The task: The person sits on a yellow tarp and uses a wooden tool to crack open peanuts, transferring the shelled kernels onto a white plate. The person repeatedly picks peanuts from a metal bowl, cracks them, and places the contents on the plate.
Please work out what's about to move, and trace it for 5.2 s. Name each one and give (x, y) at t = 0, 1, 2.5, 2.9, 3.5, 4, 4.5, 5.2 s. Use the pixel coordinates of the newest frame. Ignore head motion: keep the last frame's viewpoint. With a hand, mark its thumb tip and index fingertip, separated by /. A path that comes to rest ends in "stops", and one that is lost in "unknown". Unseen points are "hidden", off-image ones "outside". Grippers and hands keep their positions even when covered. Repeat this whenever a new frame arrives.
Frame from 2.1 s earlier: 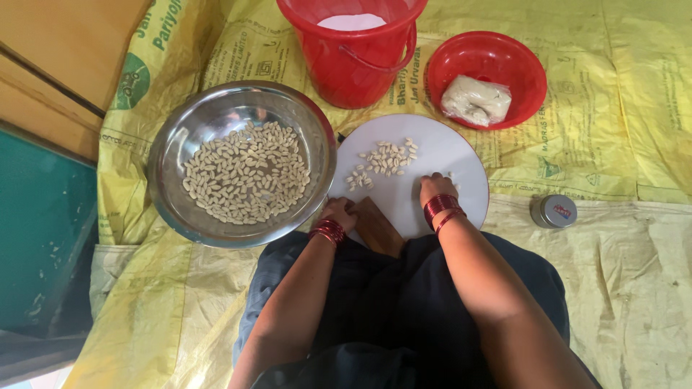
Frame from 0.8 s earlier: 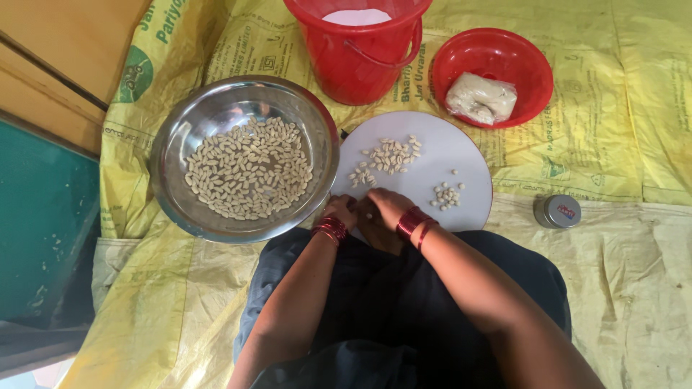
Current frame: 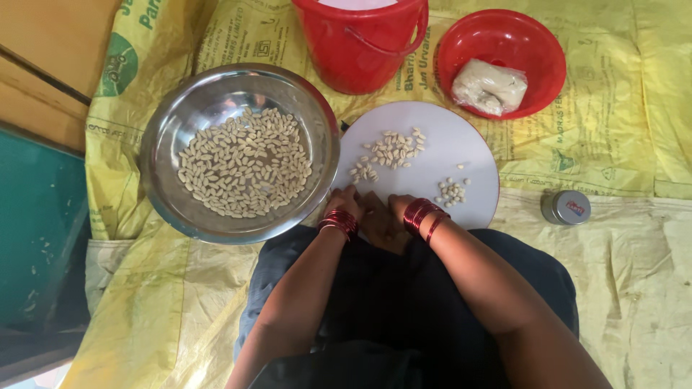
left hand: (372, 203)/(356, 197) (368, 212)/(358, 201) (338, 207)/(333, 189) (337, 211)/(334, 193) (338, 214)/(336, 192) (338, 214)/(334, 189) stops
right hand: (389, 235)/(394, 209) (388, 235)/(396, 210) (398, 180)/(392, 160) (395, 171)/(394, 151) (405, 175)/(400, 154) (423, 166)/(410, 141) (423, 165)/(405, 141) (419, 155)/(405, 137)

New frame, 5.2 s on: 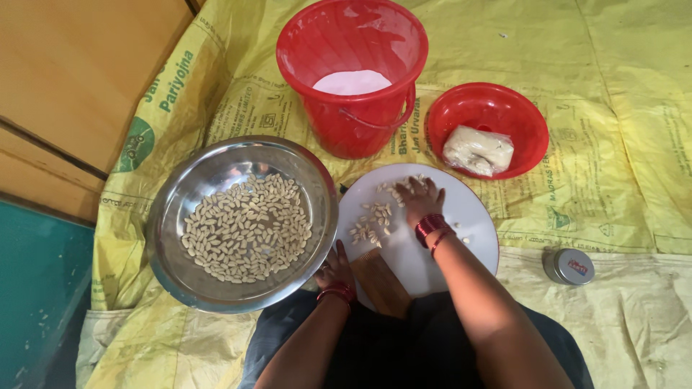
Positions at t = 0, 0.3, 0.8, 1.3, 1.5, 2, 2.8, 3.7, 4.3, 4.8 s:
pile of pale oblong pieces: (396, 193) (397, 187) (400, 187) (403, 188) (403, 188) (404, 186) stops
right hand: (413, 203)/(398, 186) (414, 204)/(394, 189) (429, 203)/(416, 189) (443, 199)/(434, 191) (436, 205)/(424, 199) (415, 214)/(401, 214) (383, 209)/(376, 193) (357, 197)/(361, 189) (380, 190)/(378, 177) (387, 248)/(376, 233)

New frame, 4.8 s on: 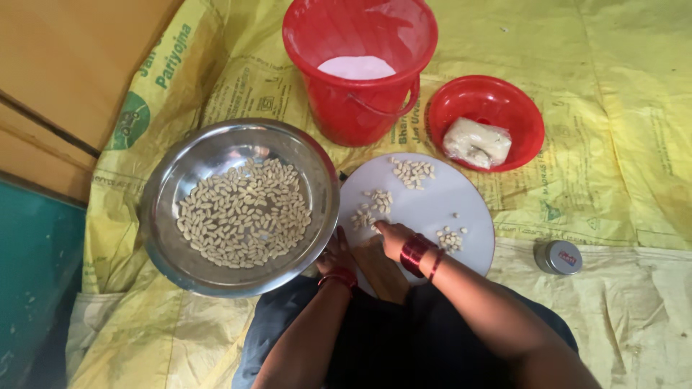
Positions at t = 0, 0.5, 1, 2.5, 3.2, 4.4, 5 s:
right hand: (388, 239)/(377, 224) (379, 209)/(381, 185) (371, 199)/(370, 182) (358, 202)/(358, 186) (354, 202)/(349, 182) (375, 196)/(371, 184) (418, 224)/(403, 218)

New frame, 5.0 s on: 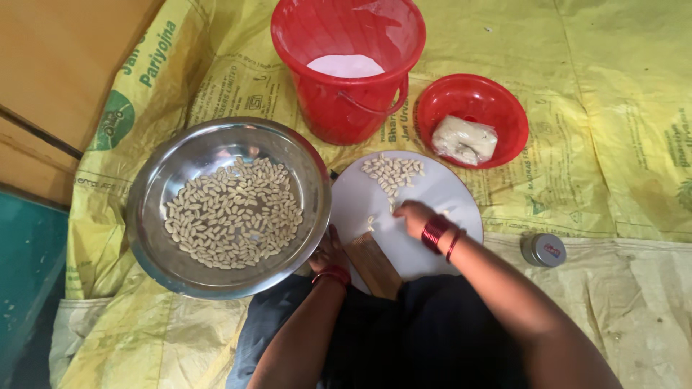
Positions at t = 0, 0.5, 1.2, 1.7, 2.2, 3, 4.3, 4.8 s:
right hand: (410, 220)/(395, 215) (407, 207)/(394, 189) (390, 216)/(384, 213) (428, 198)/(417, 198) (428, 193)/(417, 176) (421, 193)/(404, 180) (439, 192)/(436, 175) (441, 189)/(430, 187)

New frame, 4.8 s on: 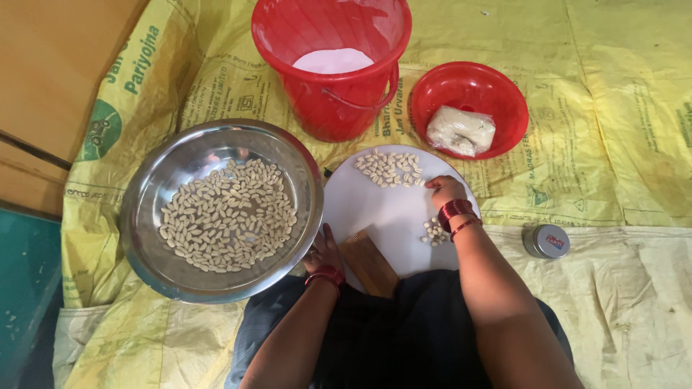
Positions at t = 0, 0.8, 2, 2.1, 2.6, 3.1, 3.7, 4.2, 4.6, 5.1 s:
small pale piece: hidden hidden hidden hidden hidden (446, 222) (447, 220) (383, 250) (372, 251) (370, 250)
left hand: (329, 252)/(324, 226) (329, 250)/(324, 225) (328, 254)/(323, 227) (328, 253)/(324, 226) (325, 249)/(321, 228) (329, 254)/(325, 233) (388, 307)/(402, 273) (374, 271)/(372, 248) (354, 251)/(350, 243) (362, 257)/(352, 246)
right hand: (439, 188)/(428, 186) (411, 198)/(393, 195) (426, 180)/(426, 144) (432, 180)/(434, 147) (449, 192)/(440, 173) (445, 222)/(437, 210) (445, 218)/(446, 211) (384, 250)/(381, 239) (383, 242)/(372, 238) (381, 247)/(373, 236)

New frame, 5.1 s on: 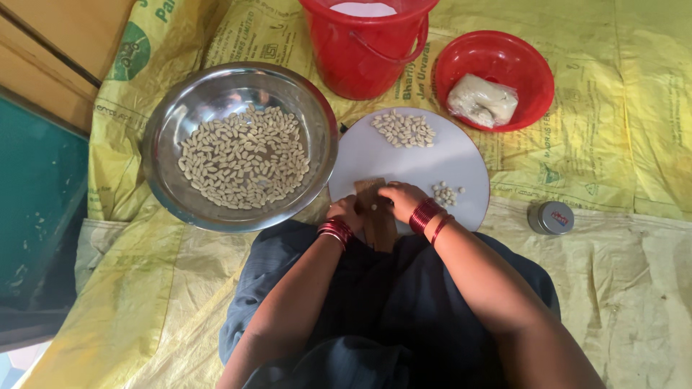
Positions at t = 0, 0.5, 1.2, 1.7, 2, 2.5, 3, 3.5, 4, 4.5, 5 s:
small pale piece: (374, 206) (374, 206) (386, 203) (388, 200) (382, 203) (385, 205) (382, 206) (379, 201) (380, 197) (380, 183) (381, 179)
left hand: (365, 213)/(358, 202) (368, 217)/(357, 196) (381, 238)/(371, 197) (384, 238)/(358, 193) (383, 240)/(354, 193) (385, 248)/(359, 188) (384, 249)/(360, 185) (384, 249)/(361, 186) (383, 253)/(360, 191) (383, 248)/(360, 192) (379, 247)/(358, 187)
right hand: (386, 205)/(380, 194) (388, 210)/(384, 185) (383, 209)/(384, 202) (383, 206)/(382, 200) (382, 205)/(387, 181) (379, 212)/(384, 186) (378, 213)/(383, 188) (378, 202)/(385, 190) (380, 192)/(387, 190) (384, 186)/(386, 183) (452, 175)/(452, 174)

